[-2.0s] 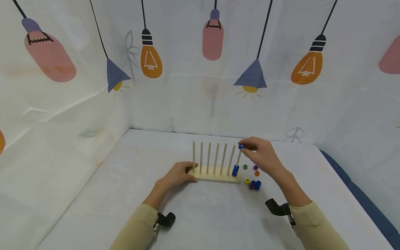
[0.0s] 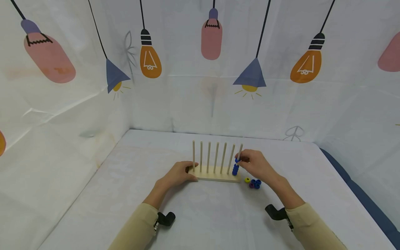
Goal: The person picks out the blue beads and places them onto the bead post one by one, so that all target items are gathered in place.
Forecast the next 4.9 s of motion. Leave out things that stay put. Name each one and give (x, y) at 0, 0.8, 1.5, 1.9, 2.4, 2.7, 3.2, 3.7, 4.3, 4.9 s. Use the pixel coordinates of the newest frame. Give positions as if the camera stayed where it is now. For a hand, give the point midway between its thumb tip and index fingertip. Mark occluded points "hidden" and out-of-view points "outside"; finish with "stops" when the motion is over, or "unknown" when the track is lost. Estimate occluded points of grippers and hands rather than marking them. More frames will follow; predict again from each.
blue bead: (258, 182) (258, 182) (258, 182) (258, 182) (258, 182) (257, 181) (257, 181) (257, 176) (251, 164) (247, 156)
right hand: (238, 163) (239, 166) (251, 174) (258, 179) (260, 183) (259, 185) (259, 185) (258, 179) (252, 167) (247, 157)

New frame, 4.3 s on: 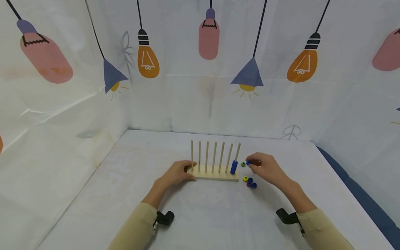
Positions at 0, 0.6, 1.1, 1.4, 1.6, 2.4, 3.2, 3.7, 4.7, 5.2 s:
blue bead: (248, 163) (244, 155) (242, 149) (243, 147) (243, 146) (243, 142) (241, 141) (239, 143) (237, 151) (236, 155)
right hand: (250, 166) (245, 156) (243, 151) (244, 148) (244, 147) (243, 143) (241, 143) (240, 145) (239, 155) (237, 158)

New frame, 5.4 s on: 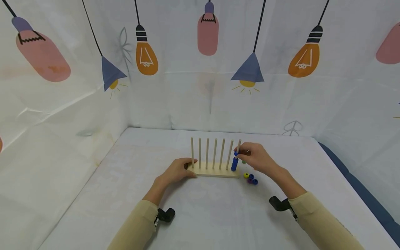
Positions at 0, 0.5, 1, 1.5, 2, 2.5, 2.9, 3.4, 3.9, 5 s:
right hand: (238, 156) (237, 159) (237, 161) (239, 159) (244, 165) (249, 173) (251, 177) (251, 178) (252, 178) (250, 174)

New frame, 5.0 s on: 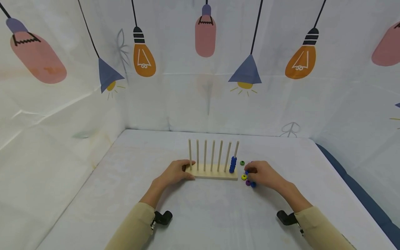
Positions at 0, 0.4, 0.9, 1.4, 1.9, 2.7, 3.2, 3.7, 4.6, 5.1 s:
blue bead: (247, 172) (245, 169) (244, 165) (243, 163) (241, 159) (240, 155) (240, 152) (240, 150) (241, 142) (241, 140)
right hand: (248, 175) (246, 172) (245, 168) (243, 165) (242, 161) (240, 157) (241, 153) (241, 151) (242, 143) (241, 141)

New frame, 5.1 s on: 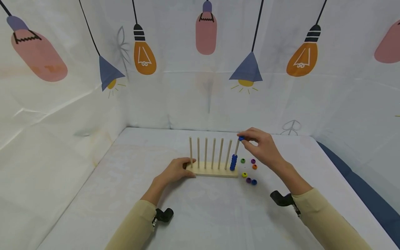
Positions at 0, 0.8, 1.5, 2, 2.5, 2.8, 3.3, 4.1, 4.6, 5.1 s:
blue bead: (241, 138) (238, 138) (238, 141) (237, 144) (236, 148) (236, 150) (235, 151) stops
right hand: (242, 139) (238, 140) (238, 143) (237, 146) (237, 150) (237, 151) (236, 154) (236, 156) (239, 156) (244, 161)

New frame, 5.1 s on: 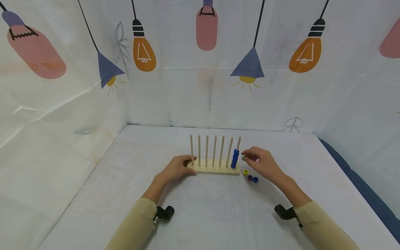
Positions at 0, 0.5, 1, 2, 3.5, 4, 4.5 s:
blue bead: (255, 179) (255, 179) (255, 179) (255, 180) (252, 160) (249, 155) (246, 150)
right hand: (245, 159) (250, 168) (254, 176) (256, 183) (253, 163) (250, 158) (247, 153)

